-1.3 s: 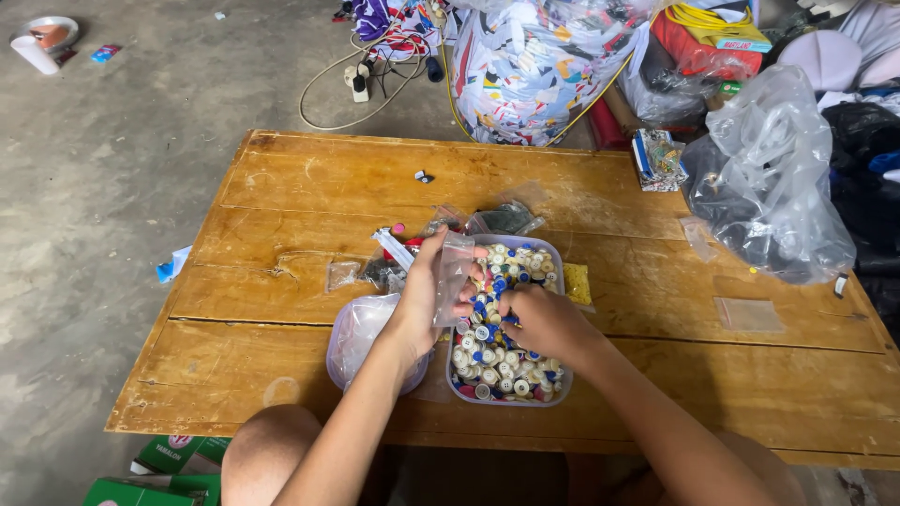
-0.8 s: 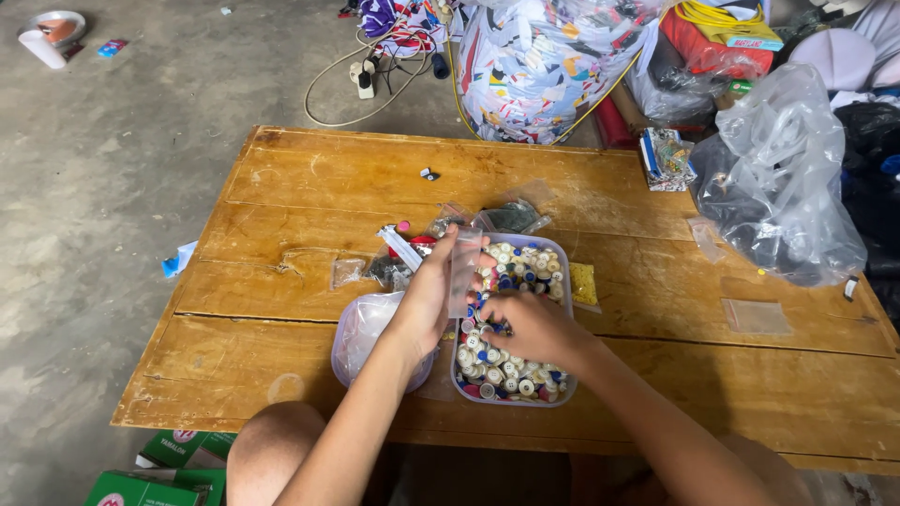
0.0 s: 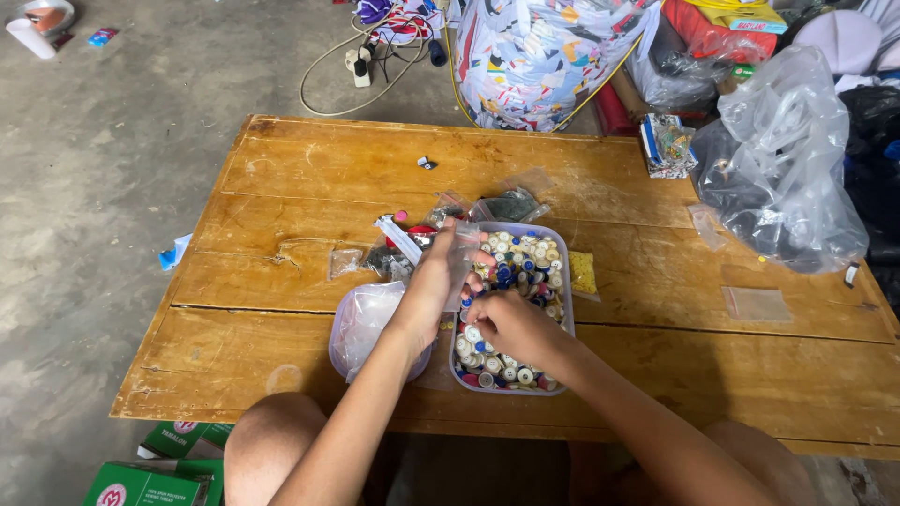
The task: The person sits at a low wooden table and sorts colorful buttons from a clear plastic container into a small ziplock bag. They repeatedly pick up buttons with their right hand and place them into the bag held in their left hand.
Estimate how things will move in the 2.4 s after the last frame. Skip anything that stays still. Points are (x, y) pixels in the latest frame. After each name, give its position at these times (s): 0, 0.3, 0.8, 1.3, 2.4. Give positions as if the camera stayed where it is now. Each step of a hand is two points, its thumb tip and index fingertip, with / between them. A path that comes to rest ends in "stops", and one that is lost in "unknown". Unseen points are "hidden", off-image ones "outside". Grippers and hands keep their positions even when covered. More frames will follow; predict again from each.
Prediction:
left hand: (448, 221)/(488, 239) (450, 221)/(489, 240) (454, 221)/(490, 240) (449, 226)/(486, 246) (500, 257)/(478, 232)
right hand: (476, 325)/(471, 330) (473, 338)/(468, 328) (482, 323)/(481, 323) (489, 318)/(482, 313) (492, 343)/(484, 325)

